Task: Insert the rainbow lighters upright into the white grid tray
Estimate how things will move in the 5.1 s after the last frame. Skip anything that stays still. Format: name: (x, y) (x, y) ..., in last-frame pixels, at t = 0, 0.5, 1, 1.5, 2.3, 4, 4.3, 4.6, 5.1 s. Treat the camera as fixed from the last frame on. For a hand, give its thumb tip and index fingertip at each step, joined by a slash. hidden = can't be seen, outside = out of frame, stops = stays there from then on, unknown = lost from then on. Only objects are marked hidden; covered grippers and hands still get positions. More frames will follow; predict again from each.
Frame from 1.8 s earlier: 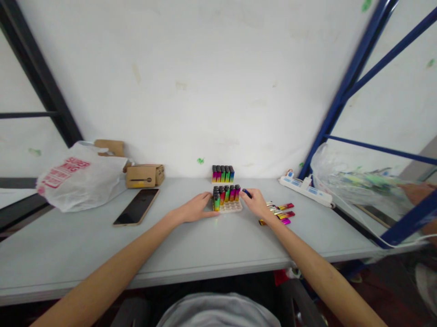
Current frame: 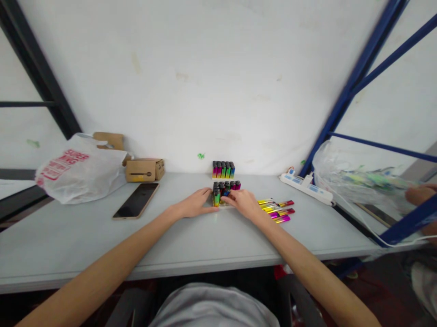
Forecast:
silver and gold lighter: (265, 201) (265, 201) (263, 196) (260, 187) (246, 175) (222, 198) (220, 199) stops
right hand: (222, 198)/(228, 203) (221, 201)/(225, 201) (256, 196)/(257, 195) (257, 190)/(255, 189) (246, 165)/(246, 174) (222, 196)/(230, 201) (220, 198)/(226, 202) (239, 181)/(243, 195) (286, 199)/(284, 200)

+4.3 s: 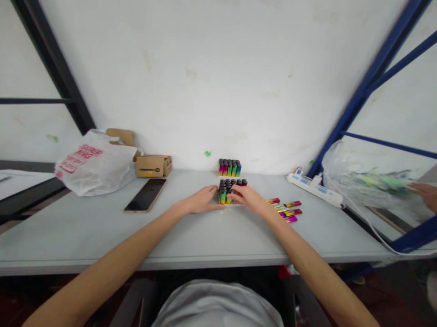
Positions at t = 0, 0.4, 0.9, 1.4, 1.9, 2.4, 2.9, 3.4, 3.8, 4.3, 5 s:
red and gold lighter: (293, 204) (293, 204) (293, 204) (276, 185) (248, 178) (244, 186) (242, 186) (236, 192) (233, 191) (230, 193) (230, 190)
left hand: (226, 207)/(223, 194) (225, 206)/(222, 192) (225, 206)/(222, 192) (226, 206)/(222, 194) (217, 207)/(216, 193) stops
right hand: (226, 195)/(232, 199) (246, 179)/(249, 193) (293, 199)/(291, 200) (279, 182)/(277, 184) (250, 162)/(242, 170) (236, 180)/(242, 191) (235, 180)/(238, 187) (228, 188)/(233, 194) (226, 190)/(230, 192) (224, 193)/(229, 194) (255, 182)/(256, 184)

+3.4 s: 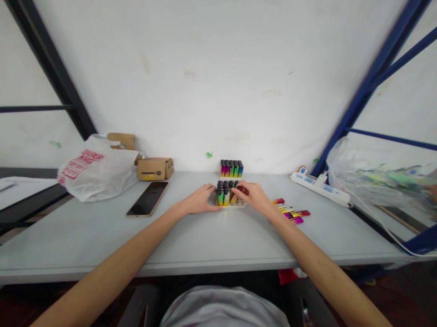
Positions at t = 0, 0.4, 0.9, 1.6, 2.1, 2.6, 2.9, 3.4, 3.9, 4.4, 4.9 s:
red and gold lighter: (301, 213) (301, 213) (301, 213) hidden hidden (276, 203) (278, 202) (275, 184) (255, 181) (252, 190) (243, 192)
red and gold lighter: (277, 202) (277, 202) (277, 202) (277, 202) (273, 199) (260, 192) (260, 191) (260, 191) hidden hidden hidden
silver and gold lighter: (277, 207) (277, 207) (277, 207) (277, 207) (273, 205) (260, 196) stops
magenta and gold lighter: (282, 217) (282, 217) (282, 217) (282, 217) (276, 214) (259, 205) stops
magenta and gold lighter: (296, 221) (296, 221) (296, 221) (296, 221) (285, 219) (270, 209) stops
silver and gold lighter: (283, 210) (283, 210) (283, 210) (283, 210) (280, 209) (267, 200) stops
right hand: (230, 190)/(235, 195) (228, 191)/(233, 193) (226, 195)/(232, 196) (258, 182)/(259, 184) (279, 220)/(275, 202) (272, 209)/(269, 191) (281, 205)/(277, 201) (275, 181)/(273, 180) (249, 174)/(251, 179) (243, 184)/(252, 194) (238, 190)/(242, 197)

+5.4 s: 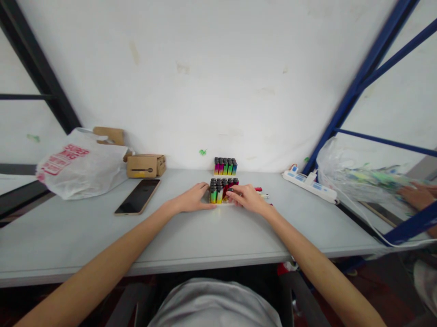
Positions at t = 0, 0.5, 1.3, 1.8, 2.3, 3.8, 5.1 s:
red and gold lighter: hidden hidden (253, 178) (251, 181) (245, 188) (228, 193) (225, 196)
right hand: (226, 193)/(230, 201) (240, 182)/(243, 192) (254, 177)/(255, 178) (253, 170)/(251, 178) (239, 178)/(246, 191) (223, 196)/(228, 199) (250, 200)/(250, 195)

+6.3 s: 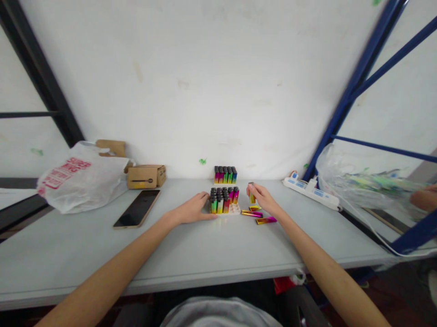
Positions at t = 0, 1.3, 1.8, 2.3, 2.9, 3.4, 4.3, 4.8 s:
silver and gold lighter: (252, 193) (236, 200) (232, 200) stops
magenta and gold lighter: (252, 213) (252, 213) (252, 213) (252, 213) (252, 213) (252, 198) (248, 192) (247, 198)
right hand: (248, 184)/(248, 196) (237, 194)/(243, 205) (231, 198)/(237, 204) (232, 200)/(235, 203) (236, 203)/(240, 209) (246, 201)/(248, 202) (243, 188)/(243, 195) (243, 190)/(249, 203)

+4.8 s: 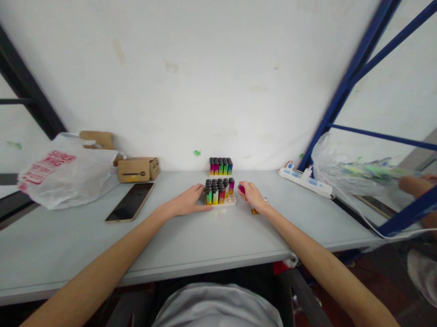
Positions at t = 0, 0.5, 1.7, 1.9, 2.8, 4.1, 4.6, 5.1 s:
magenta and gold lighter: (242, 189) (240, 186) (228, 193) (227, 193) (227, 193) (227, 193) (227, 193) hidden
magenta and gold lighter: (255, 212) (255, 212) (255, 212) (255, 212) (254, 189) (241, 185) (235, 186) (229, 193)
right hand: (238, 181)/(244, 193) (239, 174)/(235, 189) (225, 193)/(232, 198) (227, 192)/(233, 197) (258, 195)/(260, 191) (231, 179)/(240, 190) (227, 181)/(233, 190) (226, 190)/(235, 198)

